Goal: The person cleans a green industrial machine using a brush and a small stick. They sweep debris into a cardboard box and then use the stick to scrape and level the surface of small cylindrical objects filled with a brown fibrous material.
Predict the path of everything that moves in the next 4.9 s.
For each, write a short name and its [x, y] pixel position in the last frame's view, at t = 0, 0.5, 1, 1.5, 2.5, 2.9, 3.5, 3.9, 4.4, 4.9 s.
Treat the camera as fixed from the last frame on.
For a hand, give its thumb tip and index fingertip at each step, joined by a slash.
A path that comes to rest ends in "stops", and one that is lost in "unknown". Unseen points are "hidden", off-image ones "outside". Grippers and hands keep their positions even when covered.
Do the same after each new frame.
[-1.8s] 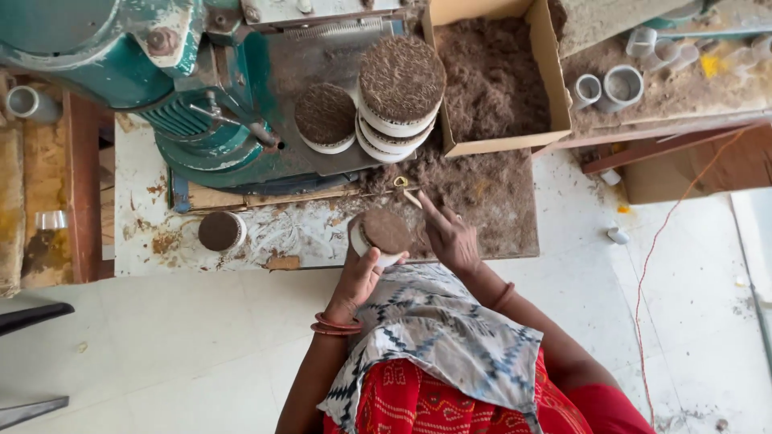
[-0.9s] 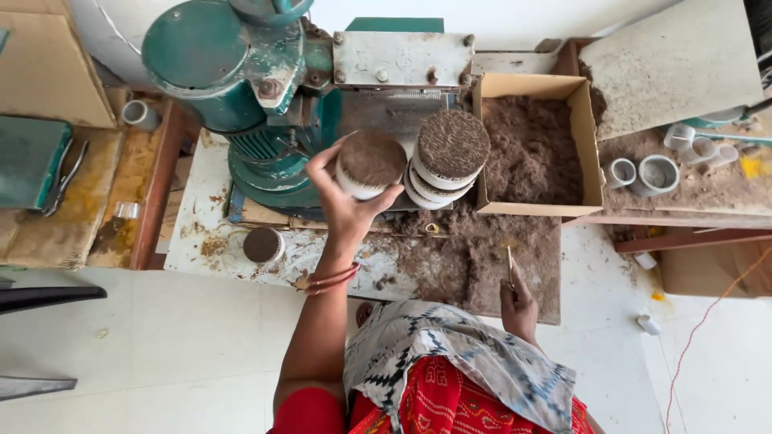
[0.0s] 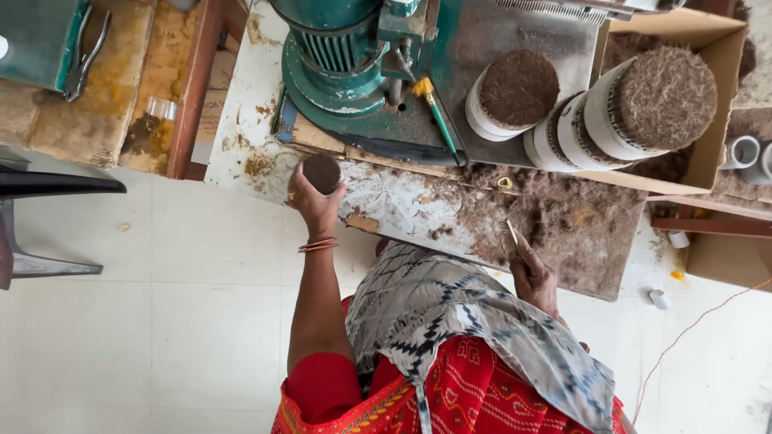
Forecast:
round white brush with brown bristles: [321, 175] [488, 227] [535, 258] [550, 264] [558, 263] [572, 265] [565, 258] [592, 285] [597, 290] [604, 310]
small pale scraping stick: [514, 235] [501, 233] [525, 255] [541, 266] [541, 269] [574, 256] [563, 264] [563, 227] [560, 218] [547, 213]
left hand: [347, 184]/[301, 162] [477, 241]/[461, 198] [518, 268]/[503, 227] [535, 284]/[515, 232] [541, 285]/[525, 232] [550, 288]/[533, 228] [543, 280]/[526, 225] [558, 299]/[553, 240] [559, 304]/[553, 242] [557, 316]/[556, 250]
right hand: [513, 257]/[516, 232] [516, 259]/[516, 228] [536, 272]/[540, 243] [554, 284]/[557, 259] [555, 281]/[561, 263] [578, 272]/[591, 250] [569, 273]/[580, 254] [568, 254]/[578, 228] [568, 250]/[572, 221] [550, 243]/[554, 214]

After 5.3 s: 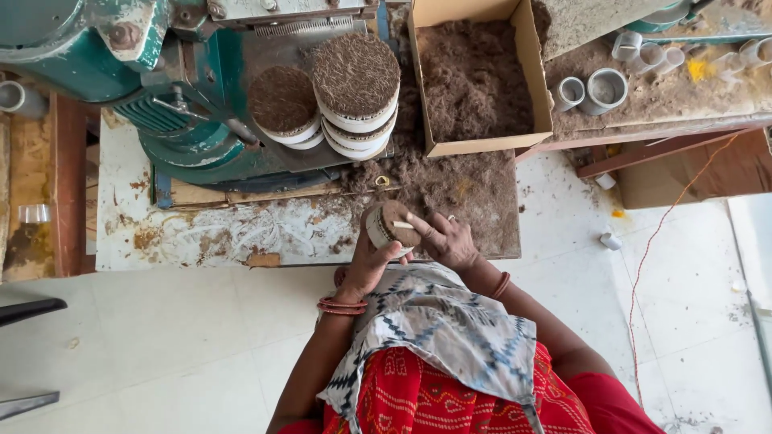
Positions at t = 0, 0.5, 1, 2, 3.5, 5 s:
round white brush with brown bristles: [393, 227] [379, 224] [377, 226] [400, 240] [413, 248] [367, 222]
small pale scraping stick: [405, 225] [400, 239] [402, 243] [420, 182] [405, 186] [383, 237]
left hand: [392, 247]/[385, 207] [389, 244]/[373, 203] [385, 248]/[375, 210] [402, 263]/[391, 210] [398, 265]/[396, 212] [373, 247]/[371, 212]
right hand: [417, 237]/[408, 210] [417, 246]/[404, 225] [421, 239]/[409, 221] [431, 206]/[432, 178] [421, 211]/[418, 184] [406, 245]/[394, 220]

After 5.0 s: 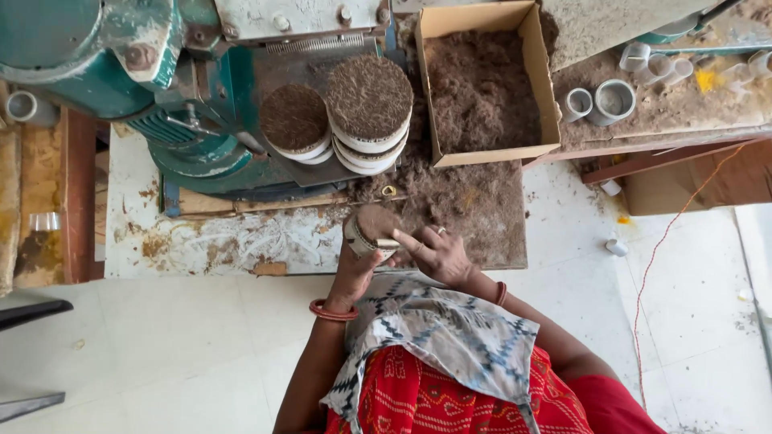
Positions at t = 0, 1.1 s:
small pale scraping stick: [388, 244] [405, 206]
right hand: [411, 251]/[400, 227] [421, 227]/[415, 202]

